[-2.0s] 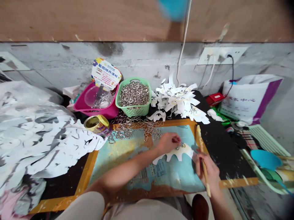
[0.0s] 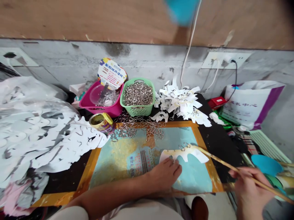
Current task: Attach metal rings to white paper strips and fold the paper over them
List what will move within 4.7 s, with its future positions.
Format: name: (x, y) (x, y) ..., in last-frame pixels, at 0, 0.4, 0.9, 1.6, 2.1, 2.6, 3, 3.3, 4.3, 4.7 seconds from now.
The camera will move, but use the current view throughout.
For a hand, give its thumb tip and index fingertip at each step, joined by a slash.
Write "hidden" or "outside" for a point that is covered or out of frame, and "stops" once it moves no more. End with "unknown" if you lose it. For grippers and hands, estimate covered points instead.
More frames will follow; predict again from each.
wooden glue brush: (241, 173) (237, 174) (236, 176) (239, 174) (243, 177) (247, 179) (246, 179) (248, 179) (231, 169) (233, 175)
small metal ring: hidden hidden hidden hidden (169, 141) (181, 150) stops
left hand: (177, 175)/(180, 167) (177, 176)/(179, 168) (169, 167)/(171, 165) (152, 140)/(150, 142) (165, 140)/(166, 143) (181, 149)/(179, 150) (193, 170)/(192, 169) (198, 174)/(200, 168) (169, 144)/(172, 147) (167, 145)/(169, 148)
right hand: (238, 169)/(239, 170) (235, 170)/(236, 171) (236, 173)/(236, 173) (235, 171)/(235, 170) (235, 171)/(235, 170) (234, 171)/(235, 171) (235, 171)/(235, 171) (238, 171)/(239, 171) (221, 161)/(222, 157) (237, 176)/(226, 163)

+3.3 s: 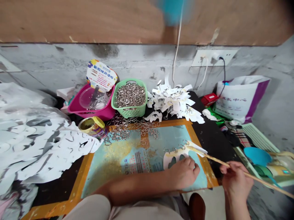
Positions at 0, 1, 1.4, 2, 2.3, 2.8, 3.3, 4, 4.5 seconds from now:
wooden glue brush: (240, 172) (223, 163) (225, 169) (219, 180) (218, 185) (216, 179) (215, 180) (216, 181) (221, 179)
left hand: (193, 172)/(195, 165) (164, 144)/(167, 147) (162, 145)/(164, 148) (165, 157)/(165, 157) (165, 172)/(166, 170) stops
right hand: (231, 165)/(231, 165) (214, 156)/(215, 153) (228, 170)/(219, 159) (207, 171)/(200, 170) (202, 172)/(199, 179) (200, 166)/(196, 168) (199, 168)/(196, 169) (197, 168)/(193, 169) (210, 169)/(206, 170)

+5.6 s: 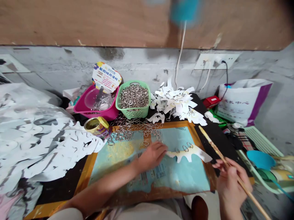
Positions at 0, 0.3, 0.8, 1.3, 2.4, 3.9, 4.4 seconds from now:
wooden glue brush: (232, 171) (235, 174) (232, 175) (214, 154) (103, 104) (140, 184) (140, 199)
white notched paper strip: hidden hidden hidden hidden (73, 180) (121, 167) (123, 171)
left hand: (165, 152)/(167, 151) (162, 145)/(165, 144) (170, 149)/(173, 151) (158, 153)/(160, 153) (74, 176)/(80, 170) (125, 197)/(130, 182) (128, 198)/(129, 184)
right hand: (230, 167)/(228, 160) (231, 168)/(229, 161) (228, 167)/(225, 161) (208, 151)/(212, 148) (85, 110)/(94, 115) (136, 178)/(127, 177) (144, 194)/(130, 191)

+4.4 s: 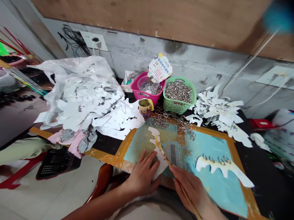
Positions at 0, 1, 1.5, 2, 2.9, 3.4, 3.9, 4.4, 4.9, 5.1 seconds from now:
wooden glue brush: (178, 181) (178, 188) (183, 194) (237, 161) (188, 137) (187, 139) (189, 141) (193, 148) (196, 153) (204, 152)
white notched paper strip: (159, 150) (159, 150) (159, 150) (159, 150) (159, 150) (158, 150) (164, 150) (165, 152) stops
left hand: (158, 176)/(160, 165) (158, 176)/(158, 167) (158, 176)/(157, 169) (159, 177)/(158, 169) (159, 164)/(156, 145) (161, 182)/(156, 152) (161, 177)/(157, 170) (160, 170)/(159, 165) stops
right hand: (179, 179)/(170, 169) (180, 204)/(177, 185) (192, 212)/(181, 199) (235, 159)/(234, 154) (186, 132)/(185, 135) (186, 135)/(186, 138) (187, 136)/(187, 141) (193, 141)/(193, 145) (197, 147)/(196, 151) (202, 147)/(200, 151)

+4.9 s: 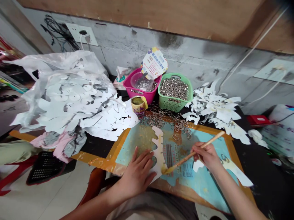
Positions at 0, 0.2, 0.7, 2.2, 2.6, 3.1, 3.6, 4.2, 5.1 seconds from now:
wooden glue brush: (193, 153) (202, 152) (204, 146) (200, 138) (204, 143) (205, 144) (201, 144) (210, 107) (189, 110)
left hand: (155, 172)/(154, 166) (154, 171)/(154, 166) (154, 172)/(154, 167) (157, 158)/(157, 155) (155, 144)/(158, 134) stops
right hand: (194, 146)/(193, 151) (200, 146)/(198, 151) (198, 145)/(197, 148) (193, 135)/(191, 132) (195, 140)/(192, 139) (195, 140)/(193, 140) (196, 140)/(195, 141) (198, 105)/(198, 107) (190, 103)/(193, 110)

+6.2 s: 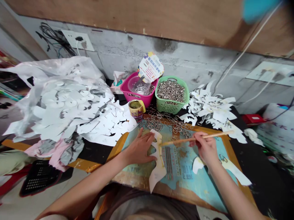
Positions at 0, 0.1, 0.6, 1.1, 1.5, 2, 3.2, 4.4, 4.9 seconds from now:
wooden glue brush: (195, 139) (195, 140) (193, 153) (197, 161) (200, 155) (200, 165) (199, 147) (264, 184) outside
white notched paper strip: (225, 163) (225, 163) (225, 163) (225, 163) (225, 163) (225, 163) (225, 163) (220, 167) (245, 187)
white notched paper strip: (158, 159) (158, 159) (158, 159) (158, 159) (158, 155) (158, 156) (158, 156) (158, 156) (207, 146)
left hand: (156, 159)/(156, 138) (156, 159)/(156, 138) (156, 159)/(157, 139) (160, 168)/(157, 158) (156, 186)/(158, 186) (156, 185)/(159, 185) (156, 183)/(159, 186) (207, 152)/(207, 154) (228, 160)/(223, 158)
right hand: (194, 136)/(193, 139) (193, 136)/(192, 140) (193, 145)/(193, 149) (195, 156)/(194, 161) (201, 151)/(199, 155) (198, 160)/(196, 165) (197, 144)/(195, 145) (243, 183)/(250, 177) (277, 210)/(281, 202)

